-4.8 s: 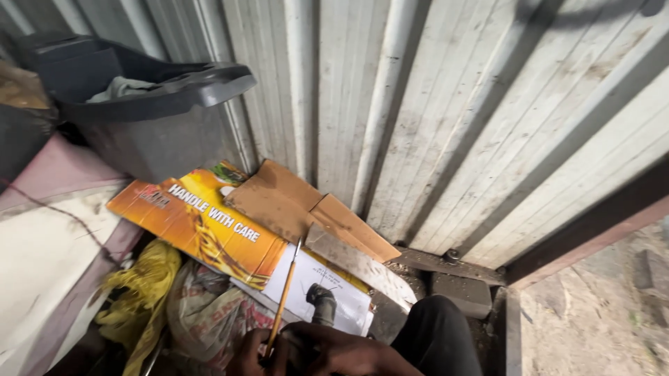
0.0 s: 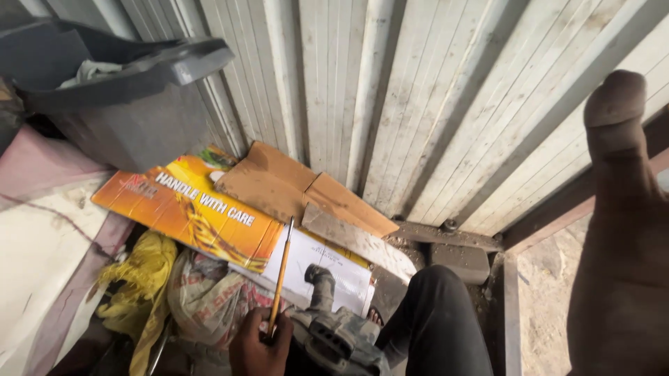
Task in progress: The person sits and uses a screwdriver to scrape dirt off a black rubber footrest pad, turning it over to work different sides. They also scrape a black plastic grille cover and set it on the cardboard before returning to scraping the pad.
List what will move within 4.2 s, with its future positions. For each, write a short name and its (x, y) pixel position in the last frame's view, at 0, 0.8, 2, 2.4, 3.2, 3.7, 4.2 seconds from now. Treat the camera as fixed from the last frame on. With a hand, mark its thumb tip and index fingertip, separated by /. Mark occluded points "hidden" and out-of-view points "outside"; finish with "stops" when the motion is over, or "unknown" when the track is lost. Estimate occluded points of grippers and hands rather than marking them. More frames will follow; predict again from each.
yellow-shaft screwdriver with green handle: (278, 292) (272, 292) (270, 290) (271, 290) outside outside (249, 342)
air filter housing with pipe elbow: (337, 332) (312, 315) (318, 315) (317, 313) (324, 303) (322, 303) (310, 321)
black plastic housing cover: (324, 363) (322, 372) (329, 373) (330, 372) (330, 352) (330, 356) outside
left hand: (285, 315)/(274, 319) (273, 314)/(266, 324) (277, 315)/(271, 324) (282, 317)/(274, 318) outside outside (294, 344)/(266, 349)
right hand: outside/(654, 96) (300, 337)/(296, 303) (304, 335)/(299, 307) (303, 334)/(298, 305) (310, 315)/(308, 299) (307, 316)/(303, 300) (315, 331)/(305, 323)

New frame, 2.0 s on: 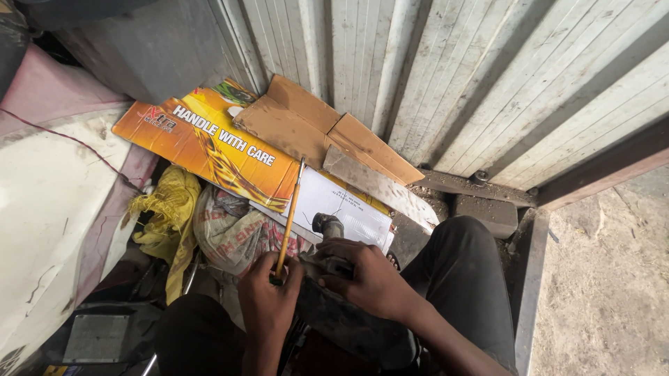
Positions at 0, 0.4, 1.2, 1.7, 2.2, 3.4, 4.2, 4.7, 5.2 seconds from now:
yellow-shaft screwdriver with green handle: (286, 236) (288, 236) (348, 354) (327, 325) (265, 284) (263, 269) (261, 264) (232, 290) (167, 299)
air filter housing with pipe elbow: (337, 265) (335, 263) (343, 254) (341, 254) (327, 270) (350, 276) (341, 282) (346, 284) (374, 264)
black plastic housing cover: (345, 322) (346, 321) (347, 303) (347, 307) (335, 327) (318, 301) (312, 317) (285, 314) (256, 314)
left hand: (293, 261)/(287, 269) (299, 264)/(291, 264) outside (330, 361)/(323, 362) (310, 290)/(282, 291) (329, 308)/(280, 285) (325, 307)/(280, 283) (299, 315)/(266, 283) (229, 303)/(208, 279)
right hand: (321, 284)/(317, 256) (320, 283)/(316, 254) (327, 264)/(327, 248) (325, 265)/(321, 249) (333, 281)/(323, 272) (368, 248)/(342, 252) (342, 263)/(359, 237) (342, 248)/(339, 253) (372, 240)/(362, 235)

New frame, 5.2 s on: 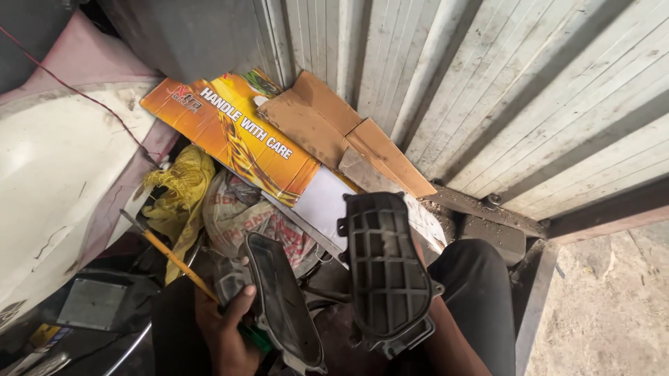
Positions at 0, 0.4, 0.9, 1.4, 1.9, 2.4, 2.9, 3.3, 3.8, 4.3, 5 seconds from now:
yellow-shaft screwdriver with green handle: (190, 274) (199, 261) (211, 252) (203, 134) (219, 174) (209, 182) (307, 226) (311, 228) (288, 223) (213, 231) (238, 154)
air filter housing with pipe elbow: (389, 269) (387, 264) (391, 248) (390, 240) (368, 241) (369, 239) (364, 251) (368, 259) (374, 255) (398, 240) (392, 232)
black plastic housing cover: (274, 301) (283, 293) (283, 260) (254, 129) (261, 148) (267, 153) stops
black plastic grille: (385, 263) (384, 255) (388, 237) (387, 234) (365, 234) (365, 233) (355, 245) (358, 255) (330, 239) (254, 219) (268, 140)
black foam rubber pad: hidden hidden hidden hidden hidden hidden hidden hidden (371, 250) (394, 235) (389, 227)
left hand: (250, 286)/(229, 260) (254, 280)/(231, 251) (241, 259)/(233, 238) (236, 130)/(221, 126) (245, 173)/(230, 170) (236, 179)/(217, 172) (327, 237)/(320, 236) (331, 248)/(329, 250) (311, 243)/(312, 243) (240, 228)/(241, 228) (261, 154)/(258, 153)
right hand: (390, 245)/(379, 238) (390, 241)/(383, 234) (405, 225)/(392, 220) (401, 228)/(399, 214) (397, 211)/(375, 212) (398, 213)/(373, 215) (398, 217)/(374, 216) (399, 219)/(378, 219) (399, 220)/(377, 219) (426, 218)/(401, 211) (425, 215)/(412, 207)

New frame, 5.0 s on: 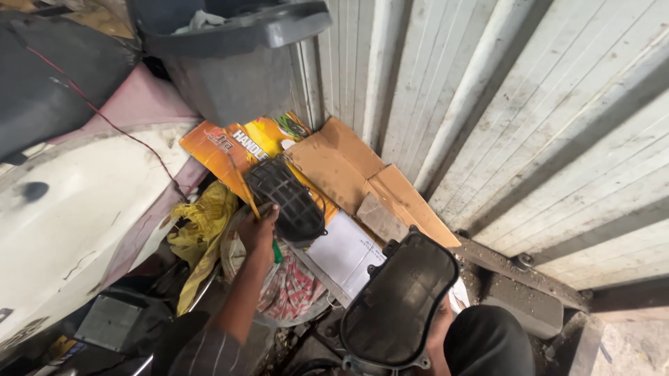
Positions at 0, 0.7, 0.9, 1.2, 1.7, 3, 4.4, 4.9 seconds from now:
yellow-shaft screwdriver with green handle: (254, 207) (317, 304) (323, 322) (325, 324) (324, 323) (305, 303) (235, 295) (244, 294)
air filter housing with pipe elbow: (402, 303) (379, 316) (380, 322) (386, 321) (384, 322) (382, 326) (399, 300) (401, 299)
black foam rubber pad: (399, 298) (369, 312) (359, 320) (361, 320) (361, 321) (348, 324) (256, 279) (251, 277)
left hand: (276, 208)/(273, 207) (335, 343)/(323, 324) (350, 359)/(325, 322) (359, 361)/(324, 317) (358, 361)/(329, 323) (329, 326)/(319, 309) (259, 309)/(238, 294) (254, 309)/(243, 296)
right hand: (440, 289)/(425, 278) (418, 288)/(394, 278) (411, 290)/(393, 282) (415, 293)/(396, 281) (412, 293)/(393, 283) (412, 291)/(393, 284) (439, 290)/(413, 273) (439, 292)/(417, 274)

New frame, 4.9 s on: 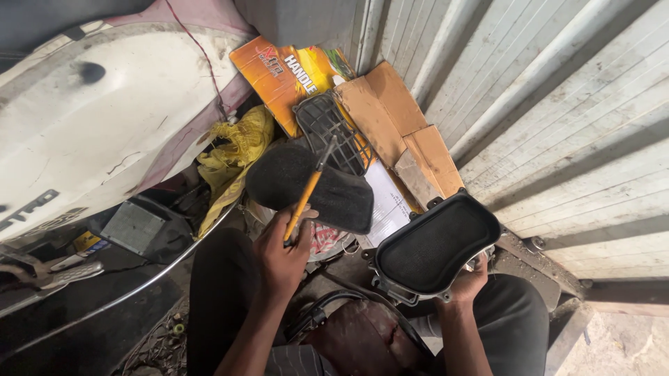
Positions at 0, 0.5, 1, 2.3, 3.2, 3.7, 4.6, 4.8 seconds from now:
yellow-shaft screwdriver with green handle: (301, 204) (268, 191) (256, 192) (265, 176) (267, 180) (274, 182) (294, 230) (296, 226)
air filter housing with pipe elbow: (436, 249) (435, 263) (437, 240) (546, 227) (529, 261) (522, 288) (501, 315) (497, 315)
black foam rubber pad: (310, 189) (317, 194) (314, 194) (319, 196) (319, 195) (323, 201) (316, 208) (318, 205)
left hand: (307, 221)/(301, 205) (309, 220)/(291, 197) (305, 218)/(281, 194) (305, 213)/(287, 189) (307, 212)/(291, 191) (310, 216)/(296, 196) (305, 222)/(299, 222) (307, 220)/(304, 217)
right hand: (479, 248)/(458, 229) (480, 250)/(460, 232) (498, 240)/(487, 239) (624, 228)/(601, 189) (550, 226)/(565, 243) (535, 251)/(523, 256) (497, 287)/(496, 284) (505, 289)/(506, 283)

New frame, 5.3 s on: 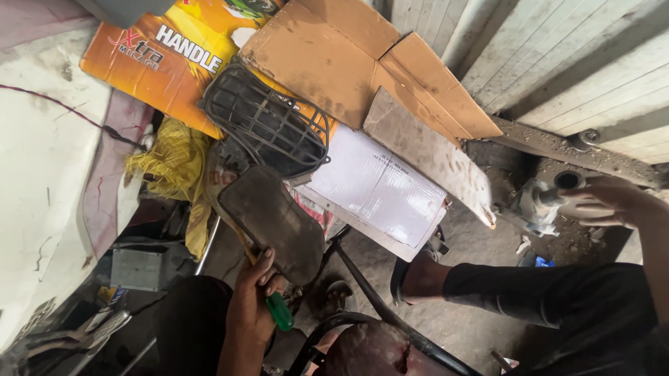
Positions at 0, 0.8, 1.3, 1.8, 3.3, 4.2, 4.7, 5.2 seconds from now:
yellow-shaft screwdriver with green handle: (256, 266) (284, 306) (332, 287) (383, 311) (386, 333) (340, 310) (323, 292) (312, 280)
air filter housing with pipe elbow: (538, 206) (525, 216) stops
black foam rubber pad: (272, 225) (310, 240) (465, 249) (468, 233) (446, 228) (444, 257) (370, 237) (347, 294)
left hand: (265, 254)/(261, 249) (286, 290)/(288, 243) (335, 332)/(329, 280) (362, 365)/(369, 327) outside/(363, 348) (319, 366)/(324, 318) unknown
right hand: (564, 199)/(565, 198) (465, 238)/(471, 164) (470, 284)/(468, 241) (475, 276)/(466, 237) (469, 270)/(455, 236) (472, 303)/(461, 241) (406, 307)/(404, 254) (414, 361)/(395, 303)

